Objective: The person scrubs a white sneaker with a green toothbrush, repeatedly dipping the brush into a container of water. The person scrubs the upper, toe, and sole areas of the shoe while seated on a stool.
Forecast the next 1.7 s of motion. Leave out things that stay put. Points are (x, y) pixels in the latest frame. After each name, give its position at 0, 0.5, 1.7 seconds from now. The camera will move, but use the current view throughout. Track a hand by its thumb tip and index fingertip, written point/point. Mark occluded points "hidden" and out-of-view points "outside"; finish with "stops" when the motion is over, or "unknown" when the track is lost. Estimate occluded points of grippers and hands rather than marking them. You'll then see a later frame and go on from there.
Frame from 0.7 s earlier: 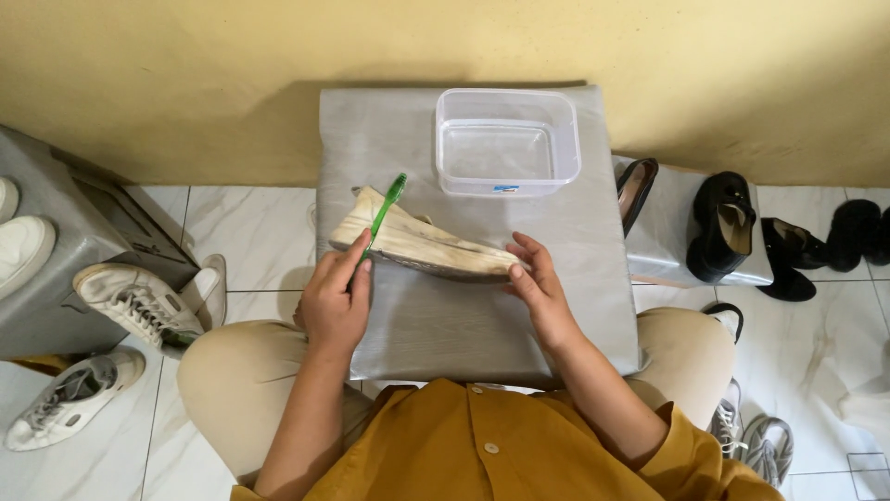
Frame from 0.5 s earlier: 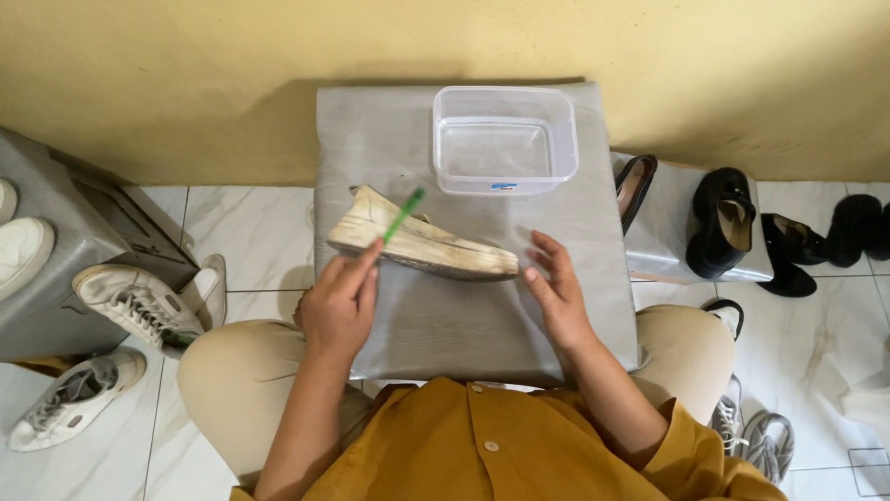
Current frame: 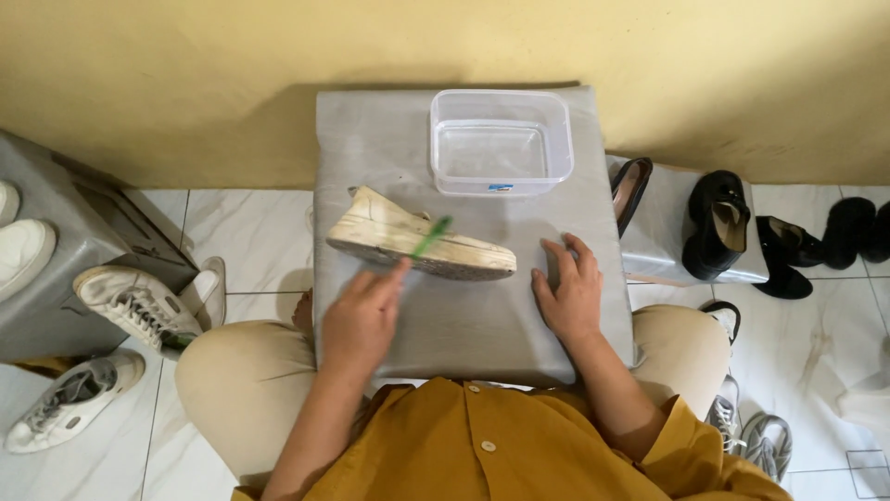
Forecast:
green toothbrush: (428, 241) (449, 251) (360, 217)
left hand: (392, 288)/(404, 262) (408, 296)/(422, 272) (346, 271)/(352, 241)

